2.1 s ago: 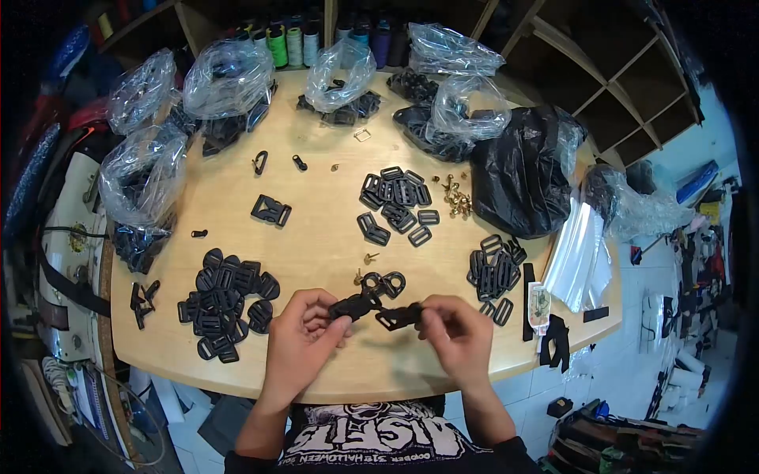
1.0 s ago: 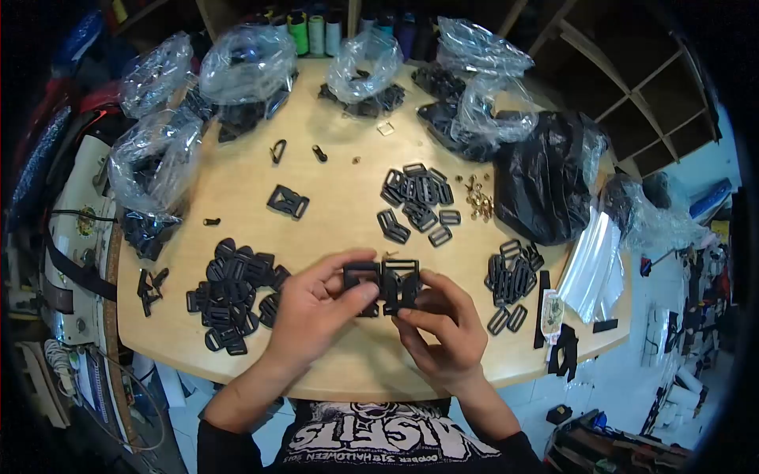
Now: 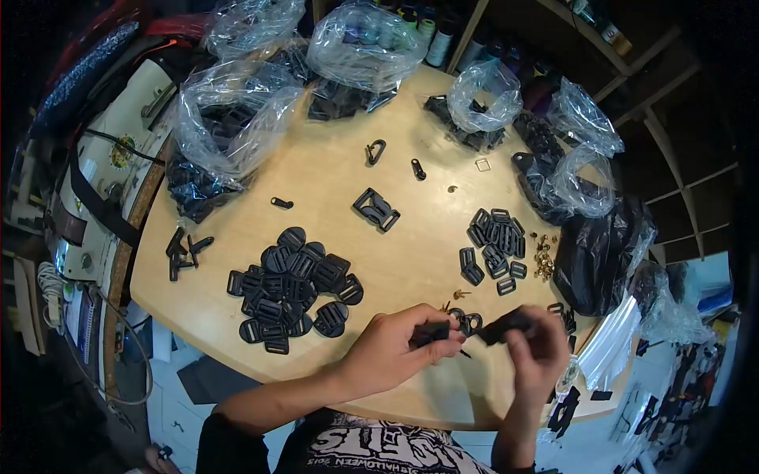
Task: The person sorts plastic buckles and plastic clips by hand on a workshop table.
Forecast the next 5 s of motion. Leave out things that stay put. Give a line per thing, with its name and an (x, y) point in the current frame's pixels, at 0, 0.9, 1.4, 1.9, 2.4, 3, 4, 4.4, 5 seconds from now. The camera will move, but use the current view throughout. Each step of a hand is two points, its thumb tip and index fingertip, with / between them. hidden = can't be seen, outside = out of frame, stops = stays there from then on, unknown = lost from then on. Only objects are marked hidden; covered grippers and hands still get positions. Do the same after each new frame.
black pronged buckle half: (503, 327) (494, 109) (511, 88) hidden hidden hidden hidden hidden hidden
black buckle socket half: (431, 334) (400, 306) (394, 302) (398, 300) (476, 171) (493, 94) hidden hidden hidden
pair of black plastic ring clips: (464, 321) (464, 321) (464, 321) (464, 321) (464, 321) (464, 321) (458, 321) (482, 327) (473, 325)
left hand: (451, 349)/(456, 322) (370, 268)/(433, 283) (364, 263)/(426, 278) (358, 261)/(428, 285) (378, 269)/(426, 278) (386, 274)/(425, 277) (436, 325)/(448, 299) (436, 322)/(445, 305) (445, 322)/(457, 304)
right hand: (505, 338)/(522, 312) (518, 98)/(513, 86) (528, 78)/(530, 79) (489, 124)/(483, 117) (492, 164)/(487, 152) (506, 83)/(505, 83) (462, 342)/(469, 322) (498, 334)/(507, 324) (476, 343)/(489, 320)

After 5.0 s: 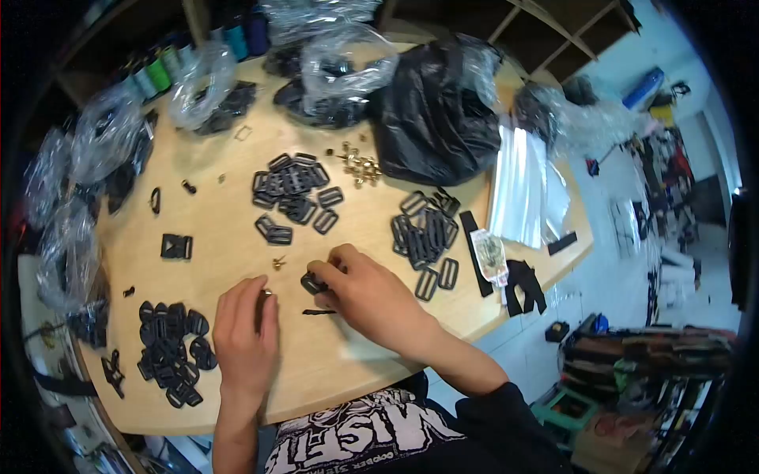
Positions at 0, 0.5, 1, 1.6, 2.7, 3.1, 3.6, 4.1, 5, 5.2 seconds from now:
pair of black plastic ring clips: (315, 281) (333, 290) (334, 165) (345, 31) hidden hidden hidden hidden hidden hidden
small brass rivet: (279, 263) (278, 261) hidden hidden (294, 277) (373, 197) hidden hidden hidden hidden
left hand: (268, 301)/(261, 280) (278, 292)/(272, 274) (281, 269)/(277, 256) (284, 286)/(280, 266) (285, 300)/(275, 263) (282, 297)/(272, 261) unknown
right hand: (322, 299)/(316, 269) (340, 298)/(334, 281) (423, 137)/(427, 122) (342, 41)/(356, 34) (292, 278)/(281, 273) (370, 207)/(368, 192) (374, 178)/(382, 164) (449, 116)/(453, 108) (433, 126)/(429, 123) (427, 126)/(423, 122)

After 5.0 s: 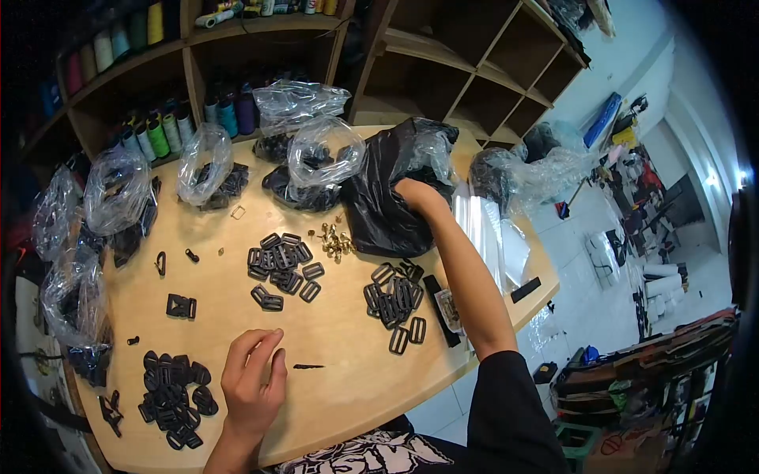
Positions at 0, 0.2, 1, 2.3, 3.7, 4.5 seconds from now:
handful of black plastic clips: hidden hidden hidden (457, 191) (280, 357) (284, 355)
right hand: (397, 203)/(394, 201) (392, 204)/(389, 200) (373, 200)/(367, 192) (446, 179)/(442, 182) (274, 367)/(263, 339) (306, 356)/(298, 332)

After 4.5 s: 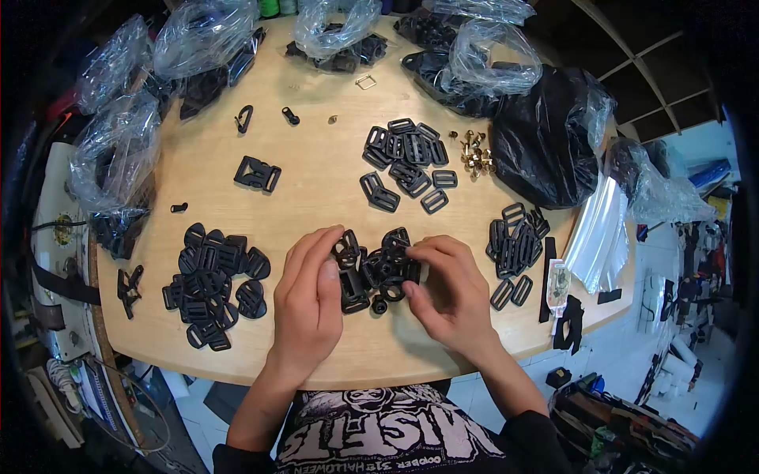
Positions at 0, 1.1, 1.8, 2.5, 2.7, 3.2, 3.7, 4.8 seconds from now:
small black cord stoppers: (379, 306) (458, 224) (378, 308) (402, 355) (393, 357) (583, 169) outside hidden
black plastic buckle half: (352, 290) (350, 297) (342, 294) (341, 296) (341, 296) (342, 292) (310, 309) (318, 304)
left hand: (329, 264)/(338, 233) (338, 277)/(343, 252) (355, 302)/(348, 272) (394, 362)/(383, 332) (354, 353)/(349, 327) (344, 316)/(344, 280) (326, 311)/(305, 285) (336, 313)/(316, 283)
right hand: (413, 283)/(417, 250) (474, 197)/(442, 200) (383, 325)/(384, 307) (416, 319)/(384, 338) (405, 323)/(382, 347) (589, 138)/(566, 153) outside outside/(468, 3)

